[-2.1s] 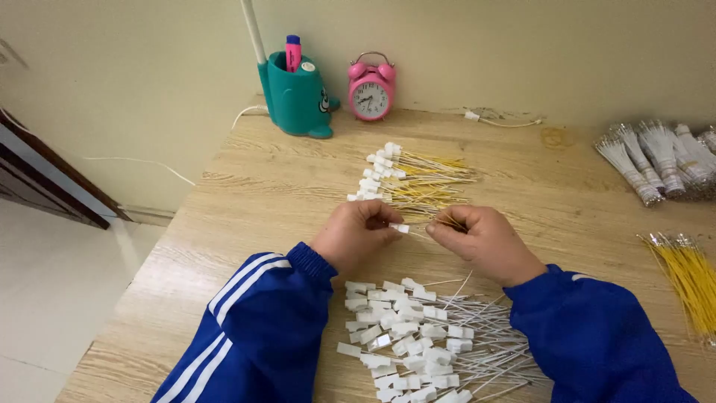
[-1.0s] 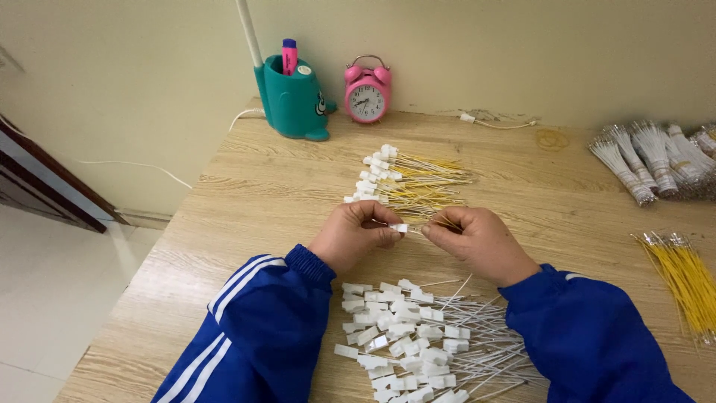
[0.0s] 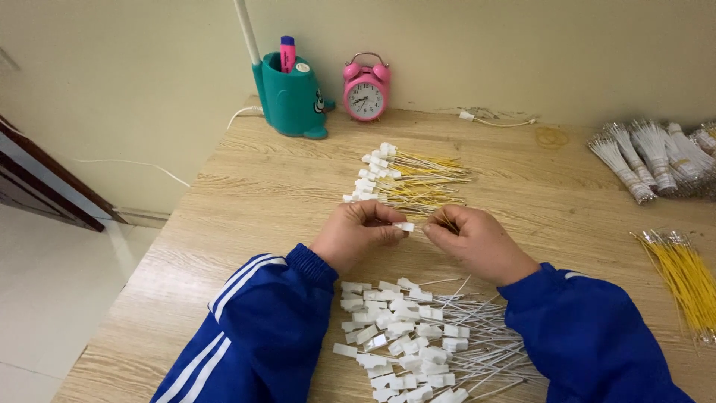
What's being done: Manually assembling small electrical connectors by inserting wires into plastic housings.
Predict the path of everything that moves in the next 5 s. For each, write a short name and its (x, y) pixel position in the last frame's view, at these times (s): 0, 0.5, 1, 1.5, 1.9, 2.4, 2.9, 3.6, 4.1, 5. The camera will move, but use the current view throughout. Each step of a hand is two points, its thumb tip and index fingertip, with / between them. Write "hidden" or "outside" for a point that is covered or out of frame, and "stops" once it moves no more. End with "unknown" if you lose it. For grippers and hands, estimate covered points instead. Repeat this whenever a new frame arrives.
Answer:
white connector housing with white wire: (405, 227) (408, 228) (411, 229) (381, 203) (374, 197) hidden hidden hidden hidden hidden
yellow wire: (441, 224) (438, 227) (437, 228) (423, 210) (419, 202) hidden hidden hidden hidden hidden
left hand: (404, 235)/(402, 219) (404, 233)/(404, 219) (409, 235)/(408, 221) (380, 211)/(378, 199) (375, 204)/(369, 187) (407, 222)/(406, 210) (403, 222)/(404, 220) (404, 223)/(406, 222) (410, 227)/(410, 221) (386, 257)/(396, 245)
right hand: (428, 230)/(428, 234) (424, 228)/(429, 231) (423, 228)/(425, 230) (448, 240)/(450, 241) (470, 196)/(463, 206) (427, 222)/(424, 231) (428, 227)/(426, 224) (423, 230)/(421, 221) (426, 231)/(421, 226) (428, 226)/(430, 223)

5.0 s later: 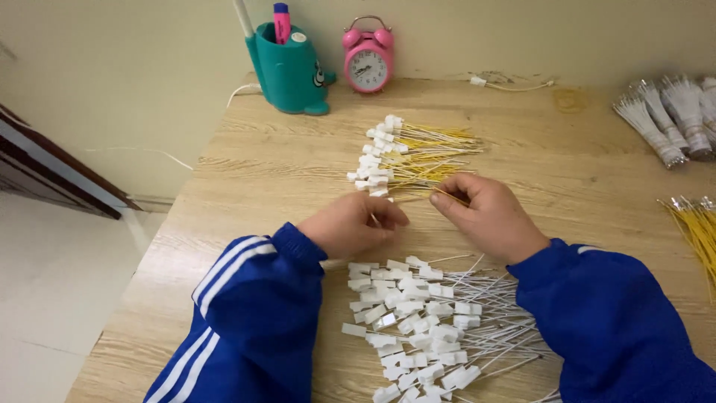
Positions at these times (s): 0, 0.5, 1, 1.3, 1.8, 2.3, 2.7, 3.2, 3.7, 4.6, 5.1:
white connector housing with white wire: (417, 263) (417, 264) (415, 220) (402, 197) (403, 194) (403, 194) (404, 195) (406, 198) (410, 201) (414, 203) (407, 192)
left hand: (392, 235)/(403, 222) (418, 270)/(424, 258) (411, 222)/(419, 208) (400, 203)/(401, 184) (402, 193)/(401, 184) (400, 196)/(398, 186) (399, 198)/(399, 185) (402, 201)/(401, 187) (406, 203)/(405, 190) (409, 206)/(406, 192) (404, 194)/(397, 178)
right hand: (436, 201)/(438, 198) (435, 201)/(435, 202) (439, 193)/(438, 190) (439, 200)/(436, 195) (437, 195)/(438, 194) (440, 194)/(442, 195) (439, 194)/(442, 196) (440, 195)/(442, 201) (434, 200)/(437, 202) (431, 198)/(433, 201) (444, 181)/(441, 188)

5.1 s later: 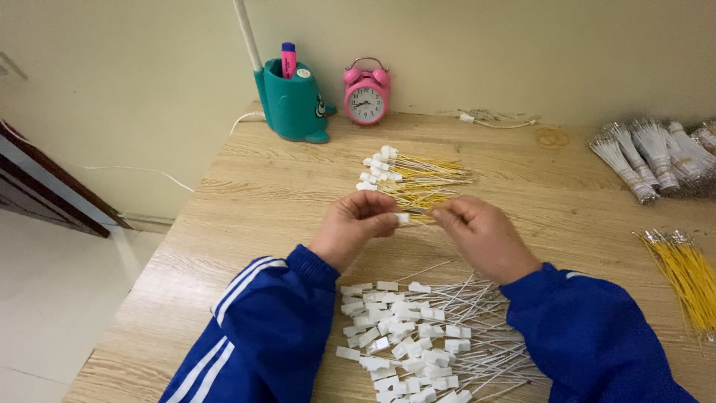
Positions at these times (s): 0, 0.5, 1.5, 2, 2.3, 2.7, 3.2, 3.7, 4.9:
white connector housing with white wire: (402, 218) (379, 203) hidden hidden hidden hidden hidden hidden hidden
white connector housing with white wire: (420, 288) (420, 288) (420, 288) (425, 284) (405, 228) (401, 219) (410, 225) (413, 232) (407, 227)
yellow wire: (432, 217) (422, 206) hidden hidden hidden hidden hidden hidden hidden
yellow wire: hidden hidden (460, 197) (460, 198) (456, 203) (446, 219) stops
left hand: (399, 220)/(392, 205) (374, 207)/(369, 198) (426, 290)/(427, 268) (426, 287)/(426, 276) (406, 236)/(412, 221) (406, 228)/(402, 211) (413, 226)/(410, 216) (413, 227)/(413, 224) (402, 225)/(408, 217)
right hand: (437, 209)/(434, 215) (453, 194)/(449, 197) (452, 192)/(449, 193) (452, 190)/(449, 197) (447, 198)/(443, 200) (436, 218)/(434, 218) (433, 223)/(432, 224) (428, 225)/(427, 224) (436, 224)/(437, 231)

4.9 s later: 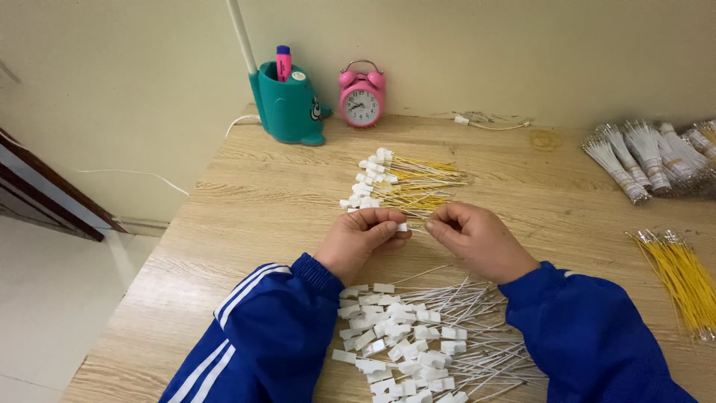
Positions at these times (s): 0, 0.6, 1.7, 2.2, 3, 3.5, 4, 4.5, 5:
white connector housing with white wire: (402, 227) (405, 229) (410, 234) (381, 204) (366, 201) hidden hidden hidden hidden
white connector housing with white wire: (384, 288) (384, 288) (384, 288) (384, 288) (384, 288) (390, 274) (407, 245) (420, 244) (394, 237)
yellow wire: (437, 224) (439, 227) (436, 233) (418, 212) (413, 207) hidden hidden hidden hidden
left hand: (396, 225)/(402, 217) (400, 227)/(402, 214) (404, 233)/(402, 221) (382, 204)/(376, 194) (353, 200)/(358, 185) (396, 222)/(399, 209) (393, 217)/(411, 224) (407, 246)/(412, 241) (388, 238)/(394, 232)
right hand: (430, 225)/(431, 231) (430, 226)/(431, 231) (422, 231)/(424, 236) (416, 222)/(419, 222) (401, 288)/(407, 280) (406, 279)/(420, 275) (421, 253)/(432, 252) (434, 246)/(433, 242) (674, 254)/(675, 258)

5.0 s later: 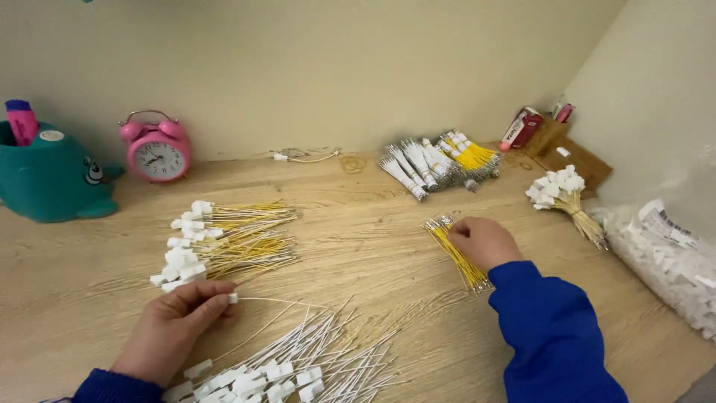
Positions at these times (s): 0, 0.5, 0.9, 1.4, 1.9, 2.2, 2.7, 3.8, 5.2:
small bunch of yellow wires: (452, 253) (451, 253) (443, 257) (443, 259) (445, 263) (444, 262) (445, 263) (444, 271) (385, 268)
right hand: (450, 235)/(452, 237) (439, 246)/(450, 242) (429, 251)/(440, 249) (447, 244)/(436, 248) (449, 243)/(447, 236) (451, 248)/(442, 249) (427, 253)/(434, 249) (435, 246)/(445, 255) (439, 251)/(443, 257)

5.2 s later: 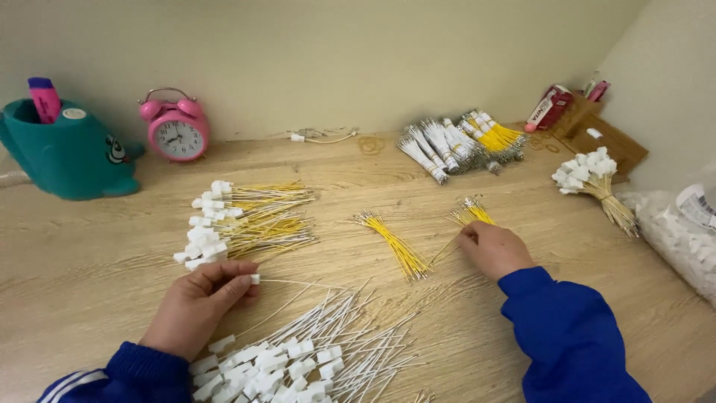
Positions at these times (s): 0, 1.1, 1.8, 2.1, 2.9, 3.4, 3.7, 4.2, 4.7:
white connector housing with white wire: (254, 279) (255, 278) (253, 279) (254, 278) (254, 279) (256, 277) (261, 277) (260, 272) (248, 262)
small bunch of yellow wires: (395, 244) (395, 244) (395, 244) (395, 244) (395, 244) (407, 252) (379, 221) (355, 213) (369, 218)
left hand: (246, 280)/(257, 269) (247, 280)/(257, 269) (246, 280)/(255, 270) (247, 279)/(256, 271) (248, 280)/(257, 271) (250, 279)/(259, 270) (256, 276)/(262, 269) (253, 269)/(260, 263) (239, 258)/(242, 250)
right hand: (459, 236)/(463, 242) (454, 266)/(454, 263) (473, 280)/(477, 273) (480, 288)/(489, 291) (517, 268)/(518, 268) (403, 259)/(422, 233) (378, 219)/(389, 226) (349, 190)/(346, 186) (278, 249)/(276, 243)

